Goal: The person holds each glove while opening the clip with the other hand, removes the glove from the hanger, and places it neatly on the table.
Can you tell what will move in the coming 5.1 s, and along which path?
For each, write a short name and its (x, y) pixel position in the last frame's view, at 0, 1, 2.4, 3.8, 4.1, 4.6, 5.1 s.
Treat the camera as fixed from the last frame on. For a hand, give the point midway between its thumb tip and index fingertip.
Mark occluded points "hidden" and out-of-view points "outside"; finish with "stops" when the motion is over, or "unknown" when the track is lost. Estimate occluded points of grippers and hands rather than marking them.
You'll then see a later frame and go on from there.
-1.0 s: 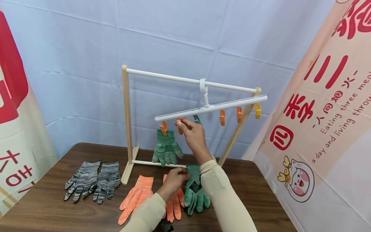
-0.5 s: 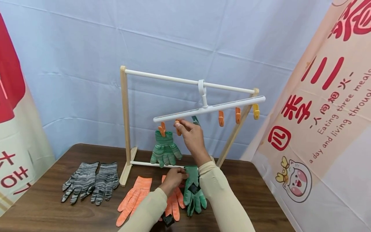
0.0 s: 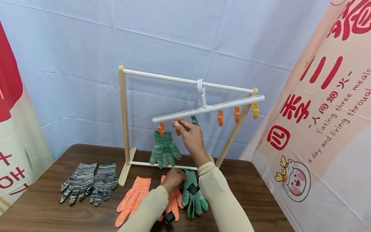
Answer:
green knit glove: (194, 193) (194, 197) (185, 204) stops
green knit glove: (165, 150) (165, 150) (165, 150) (160, 146) (159, 145) (159, 145) (158, 149)
left hand: (191, 177) (186, 179) (163, 141) (157, 136) stops
right hand: (179, 122) (181, 123) (181, 123) (178, 123) (178, 125) (174, 131) (169, 132)

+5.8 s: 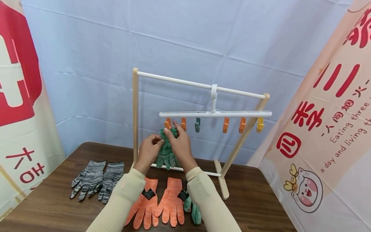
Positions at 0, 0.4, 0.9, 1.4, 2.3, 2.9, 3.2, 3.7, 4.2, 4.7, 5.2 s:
green knit glove: (166, 150) (168, 151) (167, 151) (165, 155) (147, 165) (127, 180) (120, 189) (112, 197) (111, 204) (108, 210) (104, 215)
white hanger with colored clips: (214, 114) (214, 114) (216, 115) (217, 115) (220, 114) stops
left hand: (168, 139) (169, 140) (169, 139) (168, 142) (149, 152) (131, 163) (123, 172) (115, 180) (114, 186) (111, 193) (107, 200)

